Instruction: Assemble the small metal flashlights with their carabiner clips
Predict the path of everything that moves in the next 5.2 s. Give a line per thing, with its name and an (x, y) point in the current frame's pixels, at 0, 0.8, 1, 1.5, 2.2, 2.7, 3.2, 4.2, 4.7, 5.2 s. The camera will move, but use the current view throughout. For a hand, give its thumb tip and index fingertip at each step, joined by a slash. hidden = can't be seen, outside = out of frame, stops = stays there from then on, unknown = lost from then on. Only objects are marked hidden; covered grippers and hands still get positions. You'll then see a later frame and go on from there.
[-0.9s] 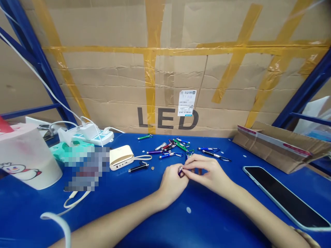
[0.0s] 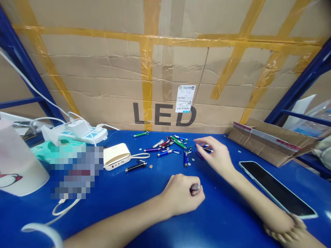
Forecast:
purple metal flashlight body: (194, 189) (183, 174) (185, 177) (185, 178) (183, 175) (182, 176) (183, 180) (185, 160) (186, 162) (187, 166)
small metal flashlight end cap: hidden (173, 141) (192, 144) (235, 125) (191, 160) (186, 173) (187, 177) (189, 159) (189, 161) (190, 165)
left hand: (197, 191)/(190, 194) (189, 177)/(183, 180) (192, 178)/(185, 182) (196, 178)/(186, 182) (190, 175)/(183, 180) (183, 177)/(183, 183) (181, 179)/(181, 183) (188, 165)/(190, 160) (186, 161)/(188, 166) (187, 167)/(193, 163)
right hand: (198, 144)/(195, 143) (176, 144)/(172, 141) (193, 141)/(188, 145) (240, 119)/(226, 121) (191, 159)/(187, 158) (187, 171)/(187, 175) (184, 175)/(193, 187) (187, 157)/(192, 169) (189, 160)/(187, 158) (190, 165)/(191, 168)

